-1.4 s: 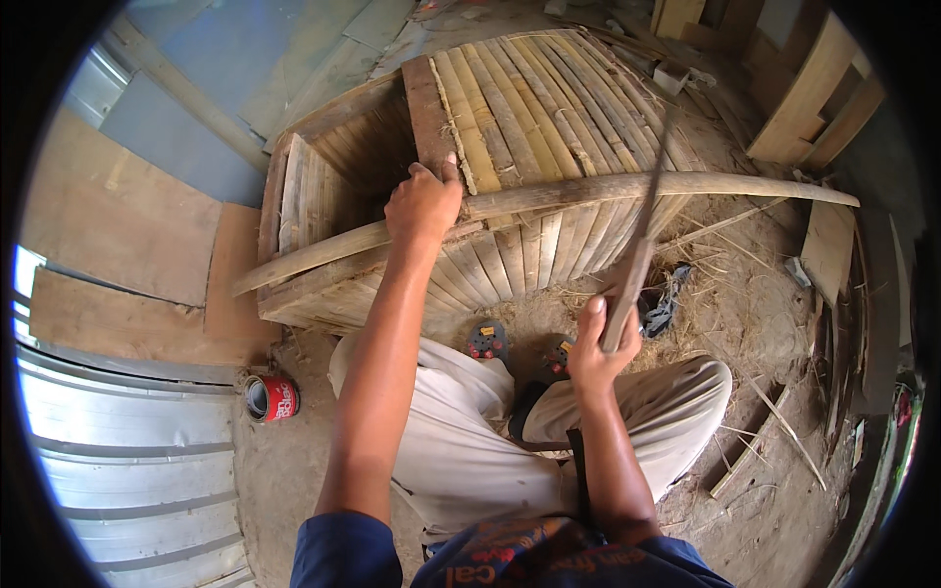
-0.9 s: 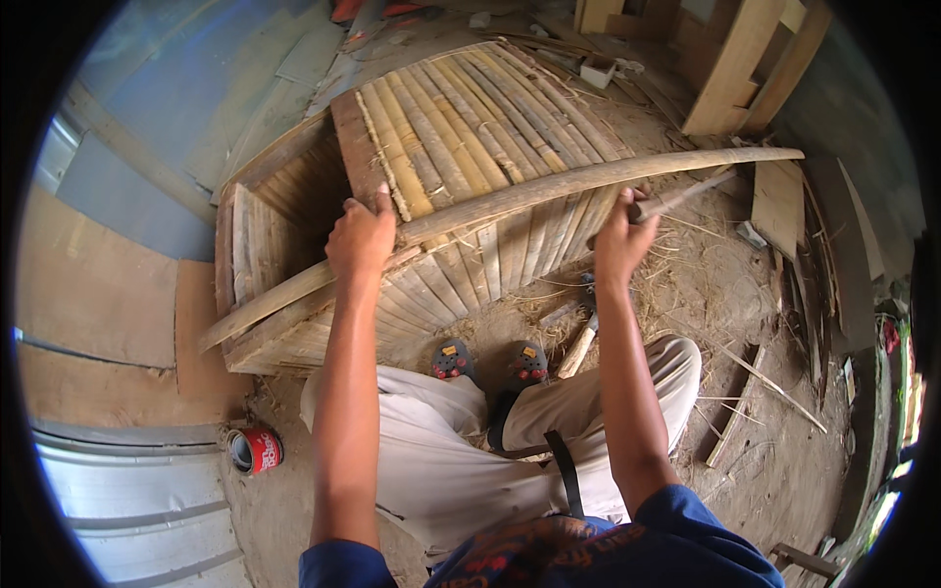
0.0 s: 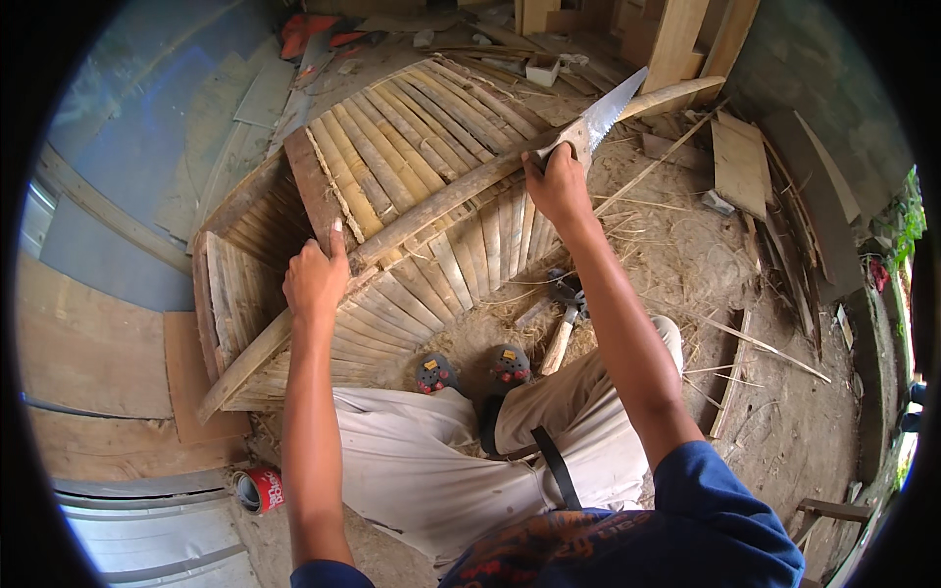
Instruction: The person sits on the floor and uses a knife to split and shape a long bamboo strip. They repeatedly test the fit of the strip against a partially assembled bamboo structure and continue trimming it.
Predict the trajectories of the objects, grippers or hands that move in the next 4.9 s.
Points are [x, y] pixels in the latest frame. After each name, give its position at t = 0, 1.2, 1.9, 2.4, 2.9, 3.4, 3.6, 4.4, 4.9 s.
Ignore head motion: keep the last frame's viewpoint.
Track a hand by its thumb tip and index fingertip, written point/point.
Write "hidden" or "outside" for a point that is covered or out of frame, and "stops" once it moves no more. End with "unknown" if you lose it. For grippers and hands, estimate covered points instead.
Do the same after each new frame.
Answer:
hand saw with wooden handle: [593, 123] [565, 130] [405, 279] [394, 273] [392, 272] [386, 249] [383, 258] [388, 256] [401, 273]
long bamboo strip: [438, 204] [416, 187] [399, 204] stops
left hand: [342, 225]/[320, 251] [312, 205]/[307, 238] [320, 194]/[298, 220] [328, 194]/[310, 219] unknown
right hand: [527, 156]/[552, 159] [522, 184]/[531, 184] [436, 376]/[448, 372] [415, 352]/[430, 360] [418, 358]/[426, 358] [412, 330]/[422, 338] [400, 334]/[416, 344] [408, 333]/[427, 345] [421, 351]/[440, 365]

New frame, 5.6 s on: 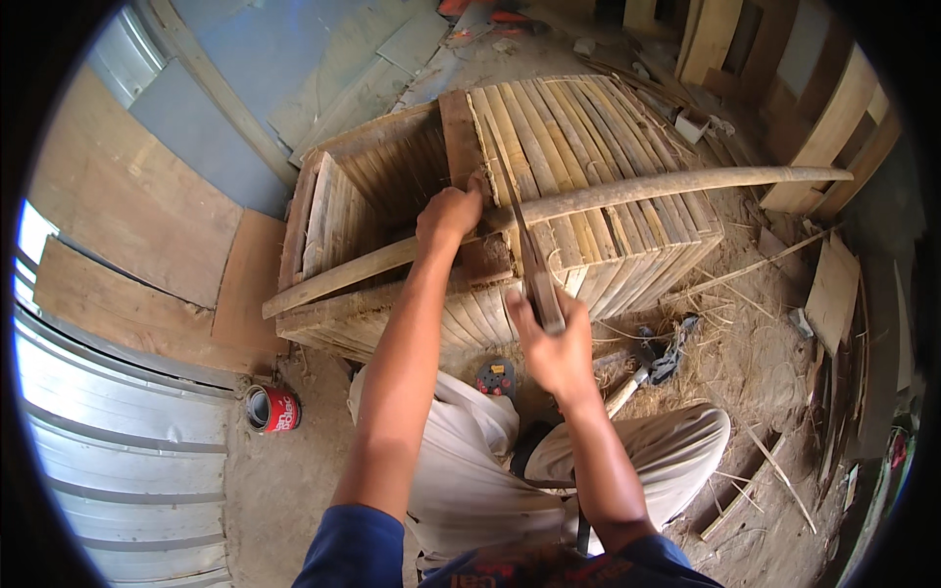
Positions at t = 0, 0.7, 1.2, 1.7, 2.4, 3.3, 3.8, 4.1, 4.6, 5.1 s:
hand saw with wooden handle: [525, 238] [534, 280] [532, 258] [521, 230] [548, 335] [514, 227] [519, 236] [545, 359] [549, 338] [546, 298]
right hand: [518, 310]/[524, 330] [521, 360]/[530, 375] [525, 341]/[535, 360] [518, 317]/[527, 332] [534, 419]/[543, 422] [507, 311]/[520, 328] [510, 326]/[523, 342] [530, 451]/[541, 453] [531, 425]/[542, 431] [535, 379]/[543, 391]

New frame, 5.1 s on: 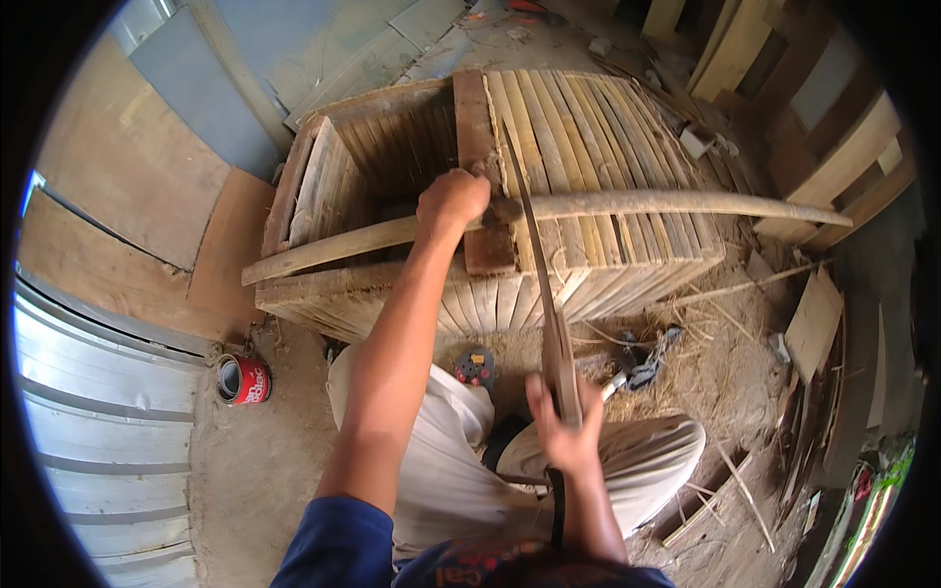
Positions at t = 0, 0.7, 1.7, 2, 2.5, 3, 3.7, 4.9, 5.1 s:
hand saw with wooden handle: [548, 297] [545, 357] [548, 312] [534, 232] [543, 273] [541, 309] [530, 211] [545, 370] [544, 295]
left hand: [477, 165]/[463, 184] [479, 166]/[467, 188] [476, 167]/[460, 183] [477, 166]/[460, 183] [475, 167]/[459, 182] [475, 165]/[457, 183] [466, 181]/[445, 208] stops
right hand: [529, 379]/[535, 392] [524, 433]/[532, 443] [530, 394]/[539, 405] [522, 316]/[527, 343] [528, 362]/[532, 376] [517, 388]/[524, 393] [513, 268]/[514, 276] [524, 446]/[532, 456] [520, 369]/[524, 378]

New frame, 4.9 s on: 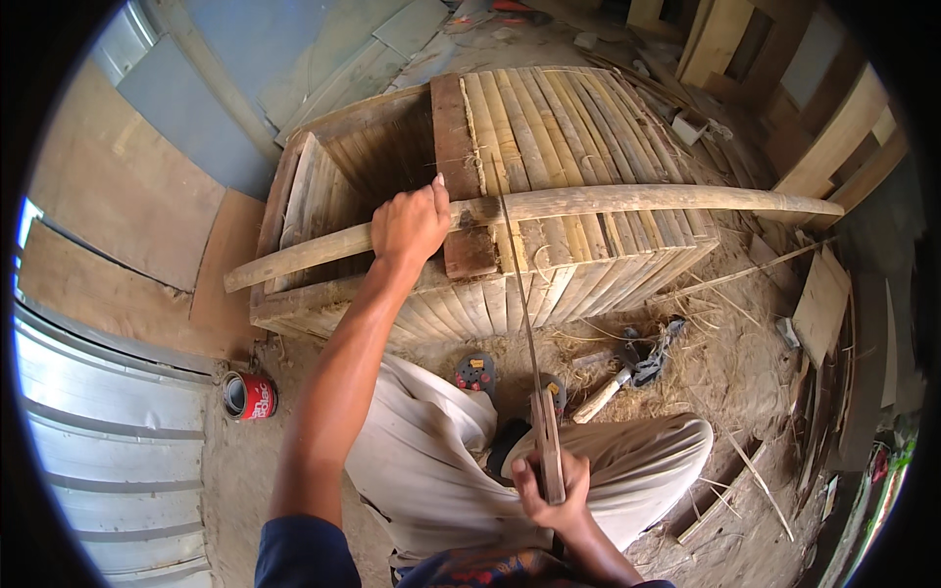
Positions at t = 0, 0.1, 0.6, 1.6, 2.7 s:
hand saw with wooden handle: [534, 367] [529, 291] [527, 354] [516, 251] [527, 292]
long bamboo strip: [525, 206] [531, 204] [528, 200] [529, 199] [526, 183]
right hand: [515, 446]/[524, 456] [508, 368]/[513, 376] [509, 444]/[520, 449] [509, 339]/[514, 354] [519, 383]/[528, 402]

